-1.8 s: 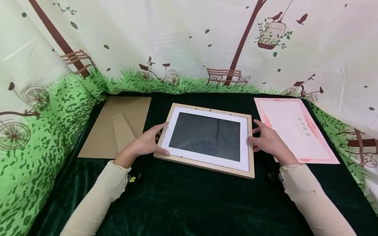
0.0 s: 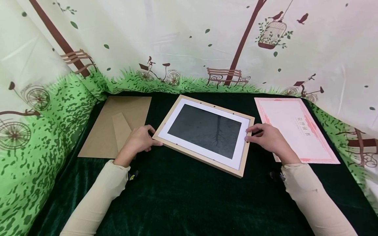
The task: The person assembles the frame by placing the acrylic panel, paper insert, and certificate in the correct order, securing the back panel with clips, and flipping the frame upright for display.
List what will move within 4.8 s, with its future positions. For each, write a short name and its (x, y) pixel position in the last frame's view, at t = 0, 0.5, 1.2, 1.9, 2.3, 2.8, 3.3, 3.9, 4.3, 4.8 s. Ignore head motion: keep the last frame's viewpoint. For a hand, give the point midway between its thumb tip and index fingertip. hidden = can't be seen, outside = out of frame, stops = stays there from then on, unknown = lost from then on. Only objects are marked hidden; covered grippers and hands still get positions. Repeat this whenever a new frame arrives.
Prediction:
left hand: (160, 140) (159, 134) (159, 128) (166, 132) (167, 131) (170, 133) (172, 136) (177, 140) stops
right hand: (250, 135) (250, 140) (250, 133) (248, 141) (243, 143) (243, 150) (237, 145) (238, 144) (243, 139) (304, 126)

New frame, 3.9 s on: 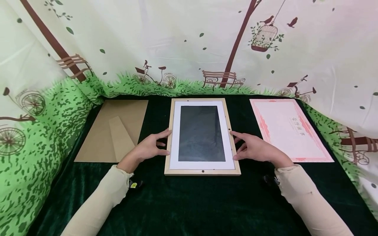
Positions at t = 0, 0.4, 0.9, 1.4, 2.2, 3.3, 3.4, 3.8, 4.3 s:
pink-bordered certificate: (287, 128) (287, 128) (287, 128) (287, 128) (272, 127) (275, 120) (275, 119) (272, 117) (263, 118)
right hand: (235, 145) (239, 140) (298, 126) (306, 132) (306, 123) (312, 119) (311, 120) (307, 118) (291, 118)

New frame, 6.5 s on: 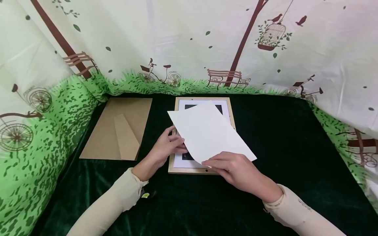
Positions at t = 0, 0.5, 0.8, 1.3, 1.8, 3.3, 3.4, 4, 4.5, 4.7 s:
left hand: (183, 132) (185, 122) (183, 119) (180, 123) (177, 118) (178, 139) (179, 140) (183, 137) stops
right hand: (211, 170) (211, 166) (228, 143) (234, 141) (237, 133) (236, 138) (236, 138) (242, 138) (244, 143) (243, 144)

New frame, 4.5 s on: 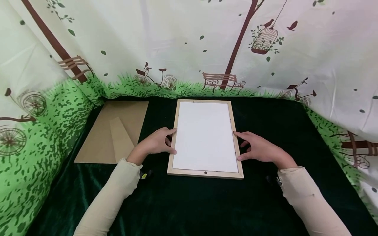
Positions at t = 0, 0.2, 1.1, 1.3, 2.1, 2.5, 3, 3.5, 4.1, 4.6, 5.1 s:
brown back panel with stand: (114, 131) (114, 131) (114, 131) (114, 131) (116, 130) (115, 130) (113, 130) (123, 130) (136, 129) (140, 128) (142, 127)
left hand: (179, 140) (178, 141) (100, 125) (96, 133) (88, 130) (88, 127) (85, 127) unknown

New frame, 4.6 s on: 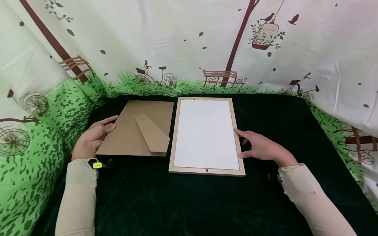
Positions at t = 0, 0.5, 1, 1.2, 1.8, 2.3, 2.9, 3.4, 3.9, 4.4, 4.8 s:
brown back panel with stand: (141, 127) (142, 126) (151, 127) (156, 127) (180, 129) (194, 133) (204, 133) (206, 133) stops
left hand: (116, 120) (118, 117) (127, 117) (132, 116) (153, 119) (168, 123) (177, 127) (179, 133) (179, 134) (176, 134) (172, 129)
right hand: (240, 143) (239, 143) (240, 143) (240, 139) (230, 136) (229, 135) (235, 136) stops

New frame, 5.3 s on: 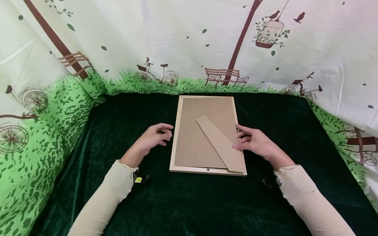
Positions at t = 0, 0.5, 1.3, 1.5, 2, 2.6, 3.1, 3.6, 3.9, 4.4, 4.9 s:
left hand: (174, 131) (183, 143) (183, 145) (183, 145) (185, 146) (185, 146) (185, 145) (189, 156) (189, 160) stops
right hand: (238, 135) (239, 133) (239, 138) (238, 139) (237, 139) (235, 149) (234, 149) (223, 118) (211, 100) (208, 102) (204, 102)

